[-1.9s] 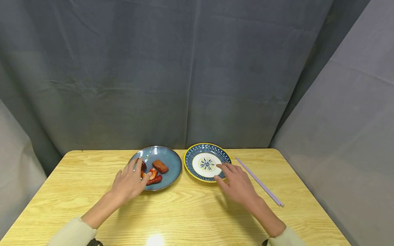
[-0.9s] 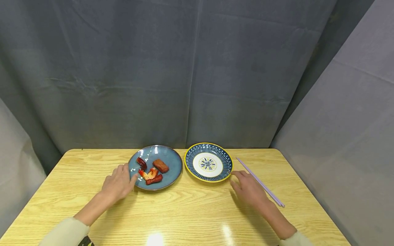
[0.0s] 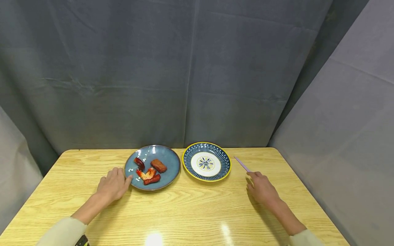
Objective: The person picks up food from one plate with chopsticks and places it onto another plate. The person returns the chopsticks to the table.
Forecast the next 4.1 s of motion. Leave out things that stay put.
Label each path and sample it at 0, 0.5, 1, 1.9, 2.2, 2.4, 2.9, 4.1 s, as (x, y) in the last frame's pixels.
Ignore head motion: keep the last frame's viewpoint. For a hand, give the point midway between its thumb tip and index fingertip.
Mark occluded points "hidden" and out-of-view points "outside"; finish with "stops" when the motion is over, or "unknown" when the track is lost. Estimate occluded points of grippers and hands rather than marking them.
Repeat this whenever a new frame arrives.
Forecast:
pair of lavender chopsticks: (249, 172) (249, 172) (252, 175) (256, 179) (256, 179) (256, 179) (256, 179) (244, 174)
right hand: (252, 177) (256, 178) (258, 179) (263, 183) (263, 185) (264, 185) (264, 184) (243, 176)

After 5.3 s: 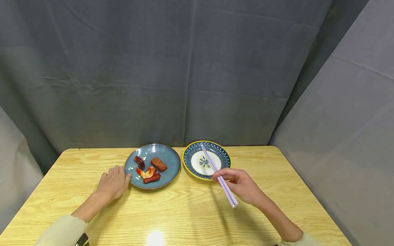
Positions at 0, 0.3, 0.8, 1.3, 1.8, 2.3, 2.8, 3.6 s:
pair of lavender chopsticks: (219, 175) (217, 173) (211, 172) (209, 170) (199, 170) (188, 171) (185, 172) (181, 169)
right hand: (221, 178) (218, 176) (216, 175) (216, 167) (208, 165) (197, 166) (192, 166) (190, 162)

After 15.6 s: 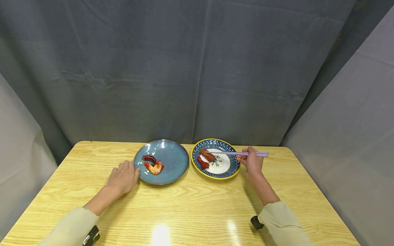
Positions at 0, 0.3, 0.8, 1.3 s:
pair of lavender chopsticks: (236, 153) (235, 154) (231, 150) (214, 153)
right hand: (250, 148) (250, 147) (244, 144) (227, 143)

